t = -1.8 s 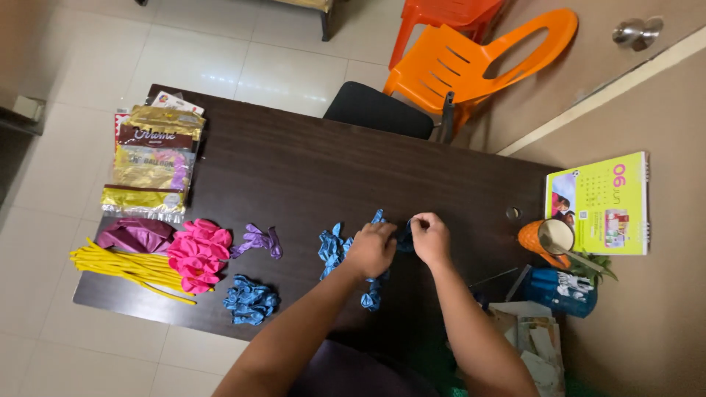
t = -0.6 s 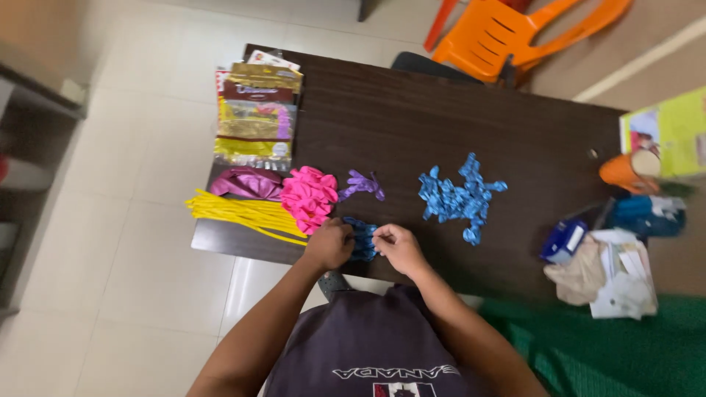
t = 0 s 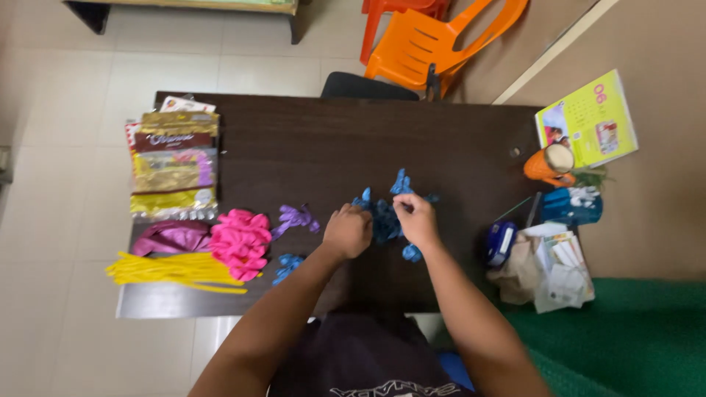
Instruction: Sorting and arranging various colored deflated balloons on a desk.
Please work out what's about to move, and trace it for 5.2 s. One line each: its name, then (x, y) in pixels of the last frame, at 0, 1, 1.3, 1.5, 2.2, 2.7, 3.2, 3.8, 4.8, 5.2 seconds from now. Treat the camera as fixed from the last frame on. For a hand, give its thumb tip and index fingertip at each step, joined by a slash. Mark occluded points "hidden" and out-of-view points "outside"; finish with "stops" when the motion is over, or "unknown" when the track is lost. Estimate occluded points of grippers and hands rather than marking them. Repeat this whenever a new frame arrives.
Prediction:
metallic blue balloon: (382, 210) (402, 190) (348, 231) (310, 262) (314, 273) hidden hidden hidden hidden hidden
metallic blue balloon: (430, 200) (430, 200) (430, 200) (430, 200) (430, 200) (430, 200) (430, 200) (408, 218) (289, 276) (296, 279)
left hand: (370, 224)/(367, 224) (393, 199)/(395, 191) (336, 235)/(342, 224) (293, 269)/(299, 258) (306, 288)/(311, 265) (388, 266)/(391, 248) (413, 234)/(412, 212) (399, 223)/(401, 207) (284, 280)/(283, 273) (291, 282)/(289, 278)
right hand: (395, 204)/(395, 202) (405, 190)/(406, 182) (359, 234)/(358, 233) (323, 261)/(323, 260) (347, 279)/(348, 274) (407, 252)/(407, 248) (425, 207)/(425, 189) (407, 223)/(409, 216) (302, 278)/(305, 275) (310, 277)/(314, 276)

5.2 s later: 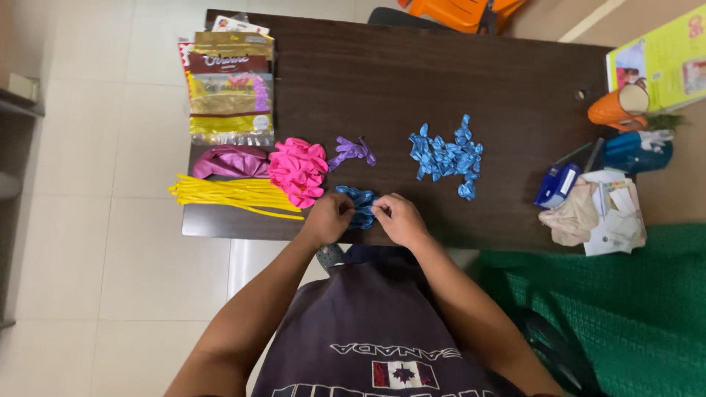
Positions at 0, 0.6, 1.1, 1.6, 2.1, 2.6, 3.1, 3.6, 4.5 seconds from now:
metallic blue balloon: (467, 191) (467, 191) (470, 196) (460, 196) (383, 195) (359, 205) (357, 209) hidden hidden
left hand: (352, 213)/(350, 210) (399, 198)/(395, 191) (470, 202)/(464, 199) (455, 188)/(455, 188) (373, 191)/(375, 191) (348, 216)/(346, 208) (343, 232)/(336, 192) (385, 217)/(380, 186) (461, 193)/(458, 197)
right hand: (373, 209)/(376, 209) (425, 200)/(426, 196) (486, 207)/(487, 200) (462, 192)/(454, 194) (389, 191)/(385, 191) (365, 208)/(369, 199) (362, 219)/(354, 202) (428, 197)/(435, 183) (470, 191)/(466, 194)

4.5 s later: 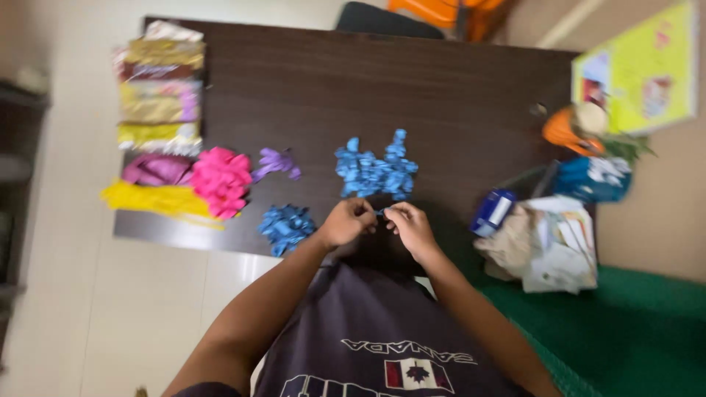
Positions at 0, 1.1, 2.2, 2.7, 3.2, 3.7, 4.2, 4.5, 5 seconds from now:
metallic blue balloon: (378, 215) (298, 260) stops
metallic blue balloon: (397, 141) (397, 141) (390, 147) (353, 178) (272, 240) (280, 244) hidden hidden hidden
left hand: (373, 215)/(373, 219) (272, 251)/(265, 248) (389, 180)/(385, 151) (363, 188)/(362, 164) (261, 242)/(265, 242) (250, 252)/(245, 230) (317, 240)/(319, 235) (354, 235)/(364, 217) (361, 222)/(365, 209)
right hand: (389, 211)/(386, 213) (294, 247)/(299, 217) (387, 147)/(390, 141) (360, 177)/(359, 176) (281, 242)/(280, 240) (284, 251)/(289, 244) (336, 238)/(339, 233) (387, 212)/(390, 212) (391, 199)/(394, 197)

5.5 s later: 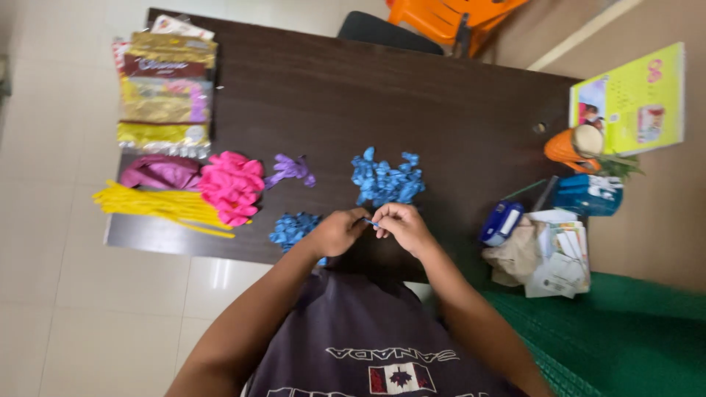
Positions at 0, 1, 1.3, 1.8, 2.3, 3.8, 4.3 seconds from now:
metallic blue balloon: (370, 222) (316, 231) hidden hidden hidden hidden hidden
metallic blue balloon: hidden (427, 205) (427, 205) (418, 200) (379, 223) hidden hidden
left hand: (366, 228)/(371, 223) (303, 231)/(304, 223) (383, 233)/(384, 229) (424, 215)/(425, 211) (372, 227)/(374, 222) (371, 184)/(373, 167) (373, 182)/(368, 164)
right hand: (380, 221)/(375, 223) (393, 229)/(392, 224) (429, 229)/(430, 225) (446, 231)/(450, 222) (382, 227)/(379, 225) (374, 161)/(370, 151) (375, 163)/(372, 158)

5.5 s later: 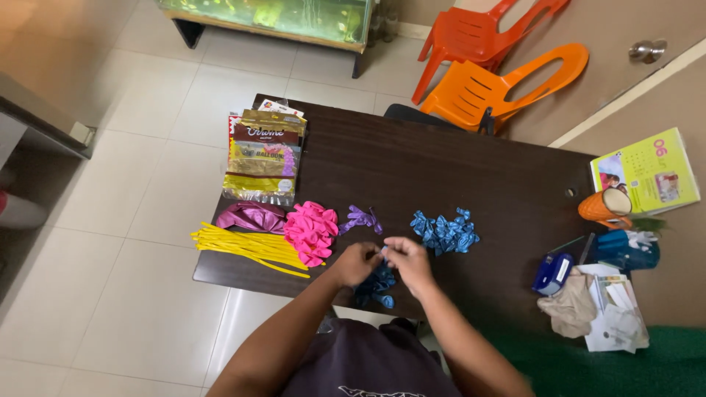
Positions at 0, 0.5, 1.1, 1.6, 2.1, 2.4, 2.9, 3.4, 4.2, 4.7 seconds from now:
metallic blue balloon: (382, 253) (378, 274) (374, 262) hidden hidden hidden hidden hidden hidden hidden
metallic blue balloon: (463, 214) (463, 214) (463, 214) (463, 214) (476, 215) (477, 214) (439, 227) (370, 248) (363, 258) (370, 260)
left hand: (380, 259)/(381, 254) (374, 276)/(371, 277) (362, 262)/(362, 257) (425, 239)/(422, 236) (473, 229)/(472, 214) (472, 223)/(469, 209) (443, 232)/(436, 229) (378, 258)/(374, 250) (356, 261)/(356, 257) (349, 269)/(356, 253)
right hand: (386, 251)/(385, 243) (384, 275)/(380, 275) (388, 274)/(388, 275) (443, 254)/(440, 254) (473, 221)/(475, 207) (476, 215)/(476, 211) (442, 232)/(437, 227) (376, 245)/(376, 241) (374, 250)/(373, 245) (392, 257)/(389, 256)

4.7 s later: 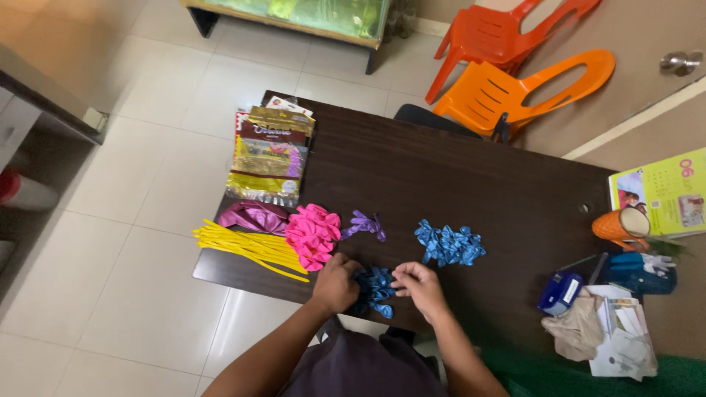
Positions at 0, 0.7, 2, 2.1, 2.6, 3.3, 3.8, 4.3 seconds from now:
metallic blue balloon: hidden (481, 250) (438, 252) (423, 261) (383, 275) (433, 272) (479, 253) (456, 258)
left hand: (354, 286)/(361, 270) (447, 259)/(438, 238) (433, 264)/(442, 239) (423, 267)/(431, 252) (377, 276)/(377, 274) (424, 267)/(422, 267) (459, 251)/(455, 249) (451, 256)/(449, 254)
right hand: (398, 275)/(395, 273) (476, 255)/(485, 241) (443, 255)/(442, 252) (425, 261)/(423, 257) (389, 275)/(386, 269) (439, 275)/(438, 274) (481, 258)/(484, 250) (457, 262)/(452, 264)

